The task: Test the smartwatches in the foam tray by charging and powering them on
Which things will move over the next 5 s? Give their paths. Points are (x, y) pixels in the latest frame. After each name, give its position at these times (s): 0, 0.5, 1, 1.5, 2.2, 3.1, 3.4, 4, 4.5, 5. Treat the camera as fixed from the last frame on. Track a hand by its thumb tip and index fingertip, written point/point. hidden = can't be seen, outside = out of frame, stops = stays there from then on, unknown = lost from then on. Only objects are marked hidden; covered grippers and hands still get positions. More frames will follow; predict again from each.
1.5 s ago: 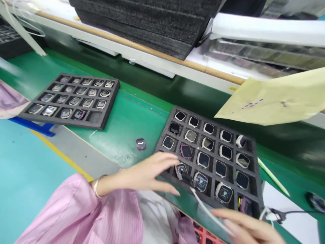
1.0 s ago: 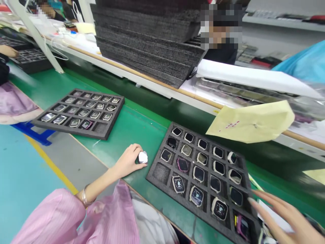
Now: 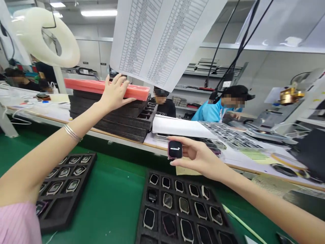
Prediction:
small purple smartwatch: (175, 150) (129, 180) (115, 201) stops
left hand: (136, 98)/(132, 84) (136, 100)/(125, 90) (141, 166)/(141, 164) outside (172, 237)/(173, 232) outside outside outside stops
right hand: (172, 162)/(166, 139) (128, 191)/(125, 174) (140, 202)/(142, 205) outside outside outside/(185, 243) outside/(184, 243) outside/(185, 243) outside outside

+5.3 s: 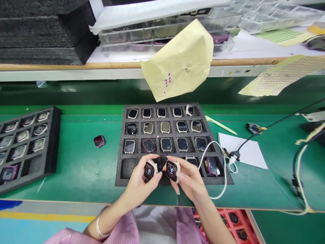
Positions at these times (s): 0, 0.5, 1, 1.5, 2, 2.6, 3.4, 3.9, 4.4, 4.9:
silver smartwatch: (150, 170) (148, 171) (148, 166) (149, 167) (148, 167) (149, 170) (141, 172) (145, 172) stops
silver smartwatch: (172, 170) (175, 172) (171, 169) (170, 168) (171, 169) (163, 174) stops
silver smartwatch: (192, 163) (192, 163) (192, 163) (192, 163) (192, 163) (191, 170) (191, 183) (186, 176) (182, 175) (178, 176)
left hand: (159, 172)/(158, 157) (157, 172)/(156, 158) (157, 171)/(152, 150) (148, 170)/(153, 155) (153, 171)/(153, 157) (155, 174)/(154, 159) (149, 172)/(147, 164) (155, 173)/(152, 164) stops
right hand: (177, 172)/(168, 157) (180, 173)/(170, 158) (176, 169)/(167, 155) (173, 167)/(167, 151) (169, 169)/(166, 157) (181, 166)/(180, 161) (184, 175)/(184, 172) (190, 177)/(179, 157) (185, 176)/(176, 160) (181, 176)/(173, 162)

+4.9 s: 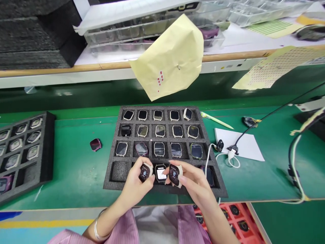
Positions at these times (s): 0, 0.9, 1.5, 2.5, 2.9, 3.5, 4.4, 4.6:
silver smartwatch: (145, 172) (142, 174) (143, 172) (138, 180) (147, 170) (148, 173) (146, 175) (146, 175)
silver smartwatch: (175, 175) (179, 177) (177, 175) (183, 188) (174, 172) (175, 175) stops
left hand: (153, 174)/(150, 166) (149, 174)/(147, 168) (149, 174)/(147, 167) (148, 178)/(143, 174) (150, 173)/(150, 159) (148, 174)/(152, 162) (155, 177)/(152, 169) (155, 176)/(152, 168)
right hand: (178, 175)/(170, 161) (184, 178)/(175, 163) (180, 176)/(173, 161) (191, 190)/(180, 171) (180, 174)/(170, 157) (177, 173)/(170, 153) (181, 181)/(173, 163) (180, 179)/(173, 162)

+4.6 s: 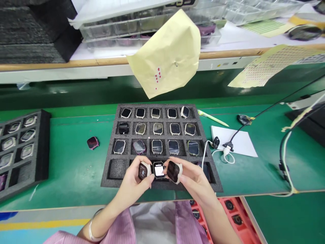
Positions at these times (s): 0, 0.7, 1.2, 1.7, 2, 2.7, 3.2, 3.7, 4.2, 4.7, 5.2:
silver smartwatch: (174, 171) (176, 173) (178, 177) (177, 175) (177, 172) (177, 174) (174, 173) (174, 171) (174, 171) (178, 171) (180, 171)
left hand: (153, 172)/(150, 165) (152, 173)/(149, 165) (151, 175)/(147, 165) (151, 172)/(148, 164) (151, 173)/(148, 163) (150, 173)/(147, 167) (150, 171)/(147, 161) (146, 168)/(150, 158) (148, 169)/(151, 158) (151, 169)/(150, 159) (147, 169)/(148, 160)
right hand: (178, 175)/(170, 158) (180, 177)/(171, 160) (183, 182)/(172, 163) (179, 178)/(172, 161) (179, 176)/(172, 159) (180, 177)/(171, 161) (180, 172)/(170, 155) (177, 169)/(169, 153) (174, 169)/(169, 154) (177, 176)/(172, 159) (206, 174)/(203, 165)

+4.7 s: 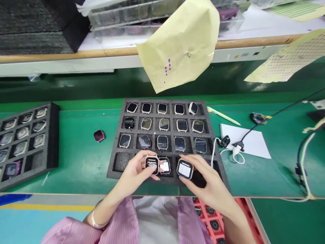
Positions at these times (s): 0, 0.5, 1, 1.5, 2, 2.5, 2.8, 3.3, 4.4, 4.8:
large purple smartwatch: (215, 170) (215, 172) (213, 171) (206, 175) (232, 177) (201, 169) (203, 174) (199, 176) (194, 172) (192, 171)
left hand: (157, 165)/(156, 155) (153, 164)/(154, 156) (155, 173)/(153, 153) (157, 173)/(153, 154) (161, 168)/(157, 155) (159, 168)/(155, 156) (160, 172)/(157, 159) (156, 171)/(157, 160) stops
right hand: (183, 174)/(179, 156) (214, 173)/(211, 164) (208, 170)/(205, 164) (201, 174)/(197, 164) (226, 171)/(224, 171) (206, 170)/(192, 152) (208, 175)/(192, 157) (201, 180)/(193, 161) (195, 177)/(190, 159) (192, 176)/(187, 160)

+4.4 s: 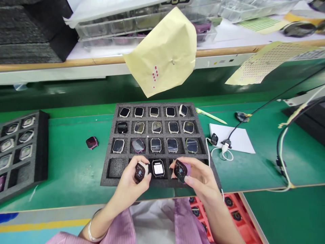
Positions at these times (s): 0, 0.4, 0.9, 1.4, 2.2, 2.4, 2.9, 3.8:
silver smartwatch: (141, 171) (141, 170) (140, 171) (139, 176) (145, 171) (145, 171) (145, 171) (134, 164)
large purple smartwatch: (182, 171) (180, 170) (181, 171) (186, 182) (177, 174) (174, 175) (177, 174) (183, 165)
left hand: (148, 173)/(147, 163) (150, 172)/(148, 162) (148, 173)/(147, 164) (148, 176)/(145, 166) (150, 180)/(149, 157) (149, 180)/(149, 157) (149, 169)/(150, 159) (140, 164)/(139, 155)
right hand: (186, 176)/(180, 159) (183, 176)/(177, 160) (184, 175)/(179, 159) (191, 187)/(183, 169) (169, 182)/(168, 160) (168, 186)/(168, 156) (171, 183)/(171, 155) (184, 172)/(179, 149)

